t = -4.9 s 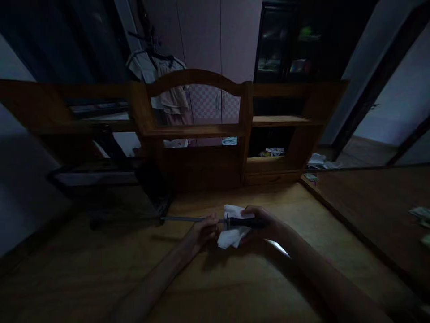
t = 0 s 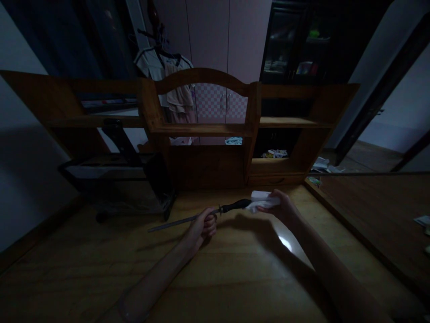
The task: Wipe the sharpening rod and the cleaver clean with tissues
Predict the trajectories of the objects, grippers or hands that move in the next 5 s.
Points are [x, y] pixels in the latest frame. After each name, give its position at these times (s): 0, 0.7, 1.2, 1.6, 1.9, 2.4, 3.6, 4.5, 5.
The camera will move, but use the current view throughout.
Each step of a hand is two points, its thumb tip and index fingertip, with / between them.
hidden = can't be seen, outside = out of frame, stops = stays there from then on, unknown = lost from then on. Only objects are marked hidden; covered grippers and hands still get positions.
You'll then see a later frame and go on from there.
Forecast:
white tissue: hidden [235, 200] [253, 188] [238, 200] [252, 194] [242, 215] [241, 216] hidden hidden
left hand: [215, 207]/[205, 221] [212, 207]/[202, 219] [213, 208]/[204, 220] [214, 207]/[204, 220] [214, 208]/[204, 221] [218, 211]/[206, 222] [215, 209]/[204, 221] [210, 205]/[201, 217] [207, 205]/[198, 217]

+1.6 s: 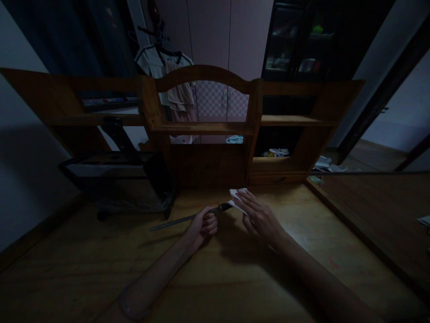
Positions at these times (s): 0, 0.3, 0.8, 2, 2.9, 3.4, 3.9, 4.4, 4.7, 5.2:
white tissue: [239, 198] [253, 193] [243, 214] [241, 215] hidden hidden [285, 284] [260, 199] [257, 197] [248, 199]
right hand: [245, 218]/[231, 200] [257, 200]/[250, 193] [252, 204]/[248, 207] [249, 202]/[245, 208] unknown

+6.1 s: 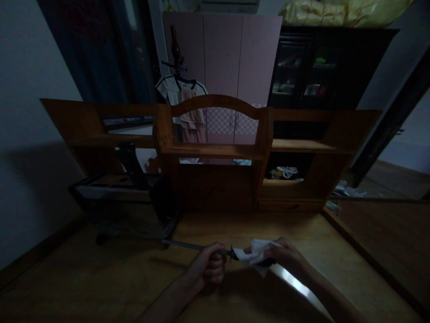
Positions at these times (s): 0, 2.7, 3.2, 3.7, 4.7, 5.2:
white tissue: [257, 254] [252, 246] [277, 239] [236, 248] [247, 256] [271, 246]
right hand: [266, 252]/[264, 264] [263, 243]/[262, 247] [282, 231]/[280, 232] [255, 275]/[236, 249] [258, 244]/[252, 250] [277, 237]/[273, 239]

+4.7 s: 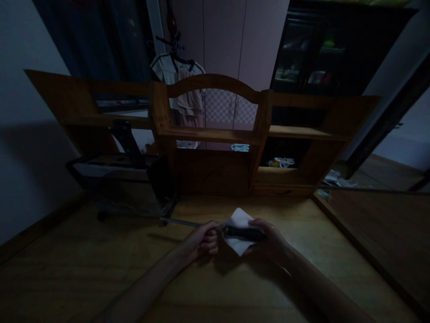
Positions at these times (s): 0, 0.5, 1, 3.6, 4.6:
white tissue: [240, 231] [262, 223] [268, 203] [235, 212] hidden
right hand: [250, 222]/[244, 226] [268, 216]/[265, 218] [271, 214]/[269, 210] [248, 232]/[236, 214] unknown

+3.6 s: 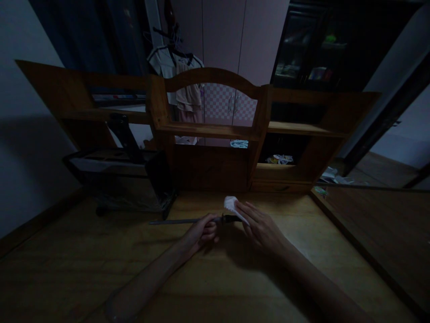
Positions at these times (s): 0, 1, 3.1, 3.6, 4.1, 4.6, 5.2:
white tissue: [233, 207] hidden [252, 214] [251, 211] [250, 207] [249, 203] [239, 214]

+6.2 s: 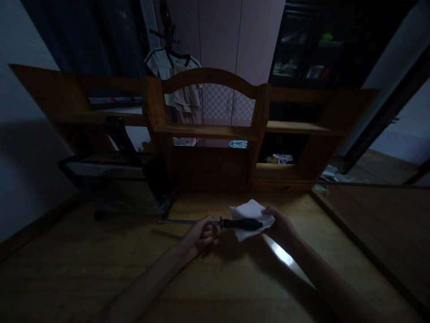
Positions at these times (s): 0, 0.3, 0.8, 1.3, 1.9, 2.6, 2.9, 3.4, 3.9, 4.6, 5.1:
black-handled sharpening rod: [209, 223] [202, 218] [203, 223] [203, 220] [204, 220] [202, 223] [200, 225] [210, 225] [206, 221] [207, 228] [208, 228]
white tissue: [251, 219] [271, 193] [232, 218] [231, 219] [256, 209] [233, 220] [242, 227] [258, 202] [221, 231] [244, 204] [235, 217]
left hand: [216, 218]/[205, 229] [210, 212]/[200, 225] [218, 216]/[216, 223] [214, 215]/[206, 226] [214, 213]/[205, 227] unknown
right hand: [261, 212]/[260, 214] [282, 199]/[277, 198] [240, 236]/[227, 217] [240, 240]/[224, 221] [267, 211]/[256, 202] [242, 228]/[229, 217] [256, 218]/[248, 225] [264, 218]/[252, 205] [237, 258]/[217, 239] [248, 228]/[236, 212] [247, 222]/[238, 224]

